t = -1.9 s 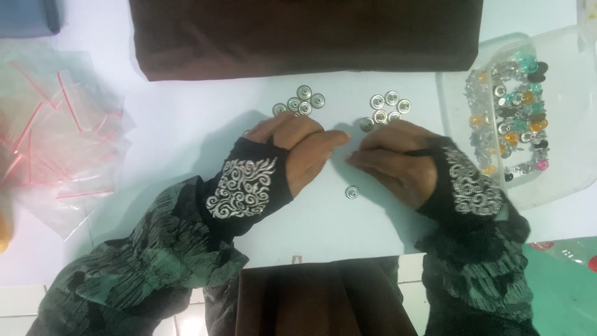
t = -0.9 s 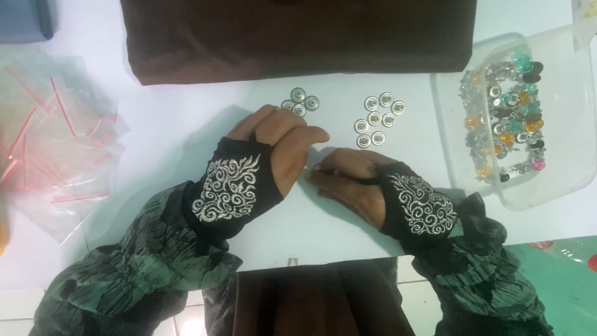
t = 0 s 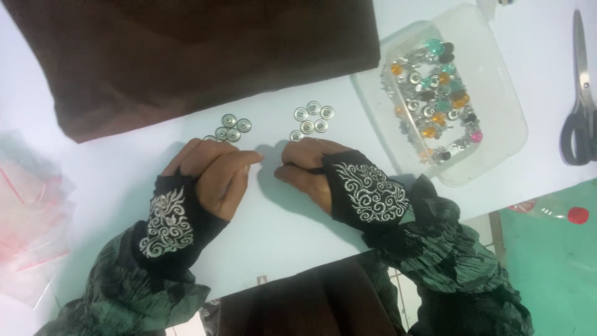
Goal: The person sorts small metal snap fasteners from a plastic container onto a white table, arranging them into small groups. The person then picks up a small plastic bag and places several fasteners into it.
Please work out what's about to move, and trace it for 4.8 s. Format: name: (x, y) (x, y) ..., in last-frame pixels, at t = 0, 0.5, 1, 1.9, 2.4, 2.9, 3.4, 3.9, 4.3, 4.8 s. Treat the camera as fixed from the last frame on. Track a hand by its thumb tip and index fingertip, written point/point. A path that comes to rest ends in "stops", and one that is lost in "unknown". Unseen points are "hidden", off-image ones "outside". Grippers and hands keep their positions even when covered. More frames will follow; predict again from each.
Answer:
small clear zip bag: hidden hidden hidden hidden (17, 228) (22, 224) outside outside outside outside
silver snap fastener: (285, 171) (296, 164) stops
left hand: (241, 166)/(260, 157) (229, 158)/(250, 142) (243, 162)/(261, 142) (63, 236)/(31, 219) (59, 240)/(28, 225) (62, 238)/(25, 229) (43, 241)/outside outside outside outside
right hand: (281, 170)/(289, 182) (324, 108)/(319, 94) (302, 162)/(297, 111) outside (22, 186)/(12, 186) (6, 206)/(4, 203) outside outside outside outside

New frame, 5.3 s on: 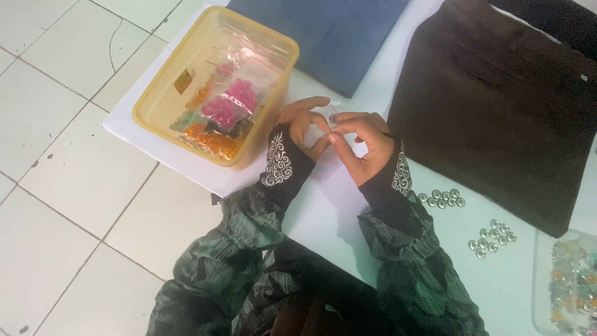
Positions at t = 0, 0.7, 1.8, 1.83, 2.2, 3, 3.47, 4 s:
small clear zip bag: (326, 123) (336, 134) (429, 164) (428, 162) (431, 177) (431, 179) (435, 174) (431, 169)
silver snap fastener: (460, 202) (460, 202) hidden hidden hidden (489, 184) hidden hidden
silver snap fastener: (454, 193) (454, 193) (454, 193) (454, 193) (454, 193) (454, 193) (454, 193) (441, 195)
left hand: (335, 134)/(329, 134) (338, 144)/(329, 103) (448, 180)/(448, 157) (447, 180)/(447, 158) (450, 196)/(455, 175) (447, 192)/(453, 173) (450, 190)/(456, 171) (449, 188)/(453, 166)
right hand: (330, 136)/(334, 134) (356, 143)/(349, 135) (459, 202)/(454, 193) (458, 201)/(452, 192) (460, 196)/(451, 188) (490, 178)/(493, 176) (476, 182)/(473, 177) (446, 200)/(442, 192)

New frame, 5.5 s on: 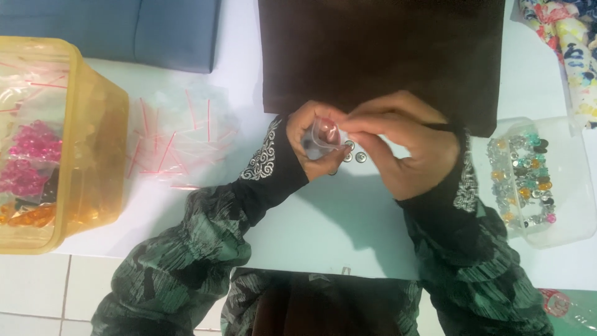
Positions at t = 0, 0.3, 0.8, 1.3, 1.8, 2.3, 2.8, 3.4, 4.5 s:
small clear zip bag: (324, 136) (322, 133) (326, 134) (326, 138) (323, 128) (322, 129) (325, 134) (307, 116) (326, 138)
silver snap fastener: (360, 157) (360, 157) (359, 147) (358, 133) hidden hidden hidden hidden hidden
silver snap fastener: (348, 157) (348, 157) (348, 157) (348, 157) (348, 157) (357, 147) (368, 134) hidden hidden
silver snap fastener: (333, 172) (333, 172) (333, 172) (333, 172) (333, 172) (333, 172) (333, 172) (333, 172) (352, 136)
left hand: (351, 150)/(341, 128) (346, 144)/(339, 119) (353, 151)/(346, 119) (351, 152)/(346, 126) (349, 132)/(338, 108) (347, 139)/(341, 113) (345, 146)/(343, 119) (333, 124)/(325, 98) (345, 151)/(345, 121)
right hand: (354, 129)/(344, 125) (357, 158)/(354, 140) (357, 149)/(350, 148) (363, 123)/(359, 120) (343, 148)/(345, 143) (339, 158)/(343, 157) (368, 123)/(367, 119) (323, 169)/(317, 151) (355, 125)/(356, 123)

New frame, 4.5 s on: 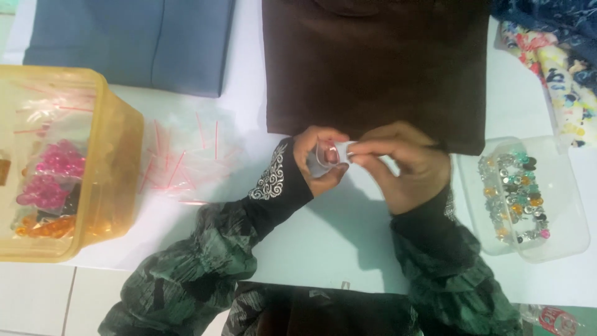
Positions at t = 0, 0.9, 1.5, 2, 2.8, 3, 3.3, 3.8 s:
small clear zip bag: (326, 156) (366, 146) (366, 143) (376, 153) (360, 168) stops
left hand: (344, 168)/(343, 140) (368, 175)/(365, 157) (369, 174)/(364, 152) (374, 182)/(373, 149) (361, 151)/(361, 146) (359, 154)/(358, 147) (361, 156)/(359, 151) (365, 157)/(363, 151)
right hand: (352, 145)/(353, 142) (384, 152)/(403, 120) (379, 158)/(379, 155) (386, 148)/(388, 147) (375, 156)/(370, 158) (378, 152)/(370, 155) (379, 154)/(371, 159) (370, 161)/(369, 161)

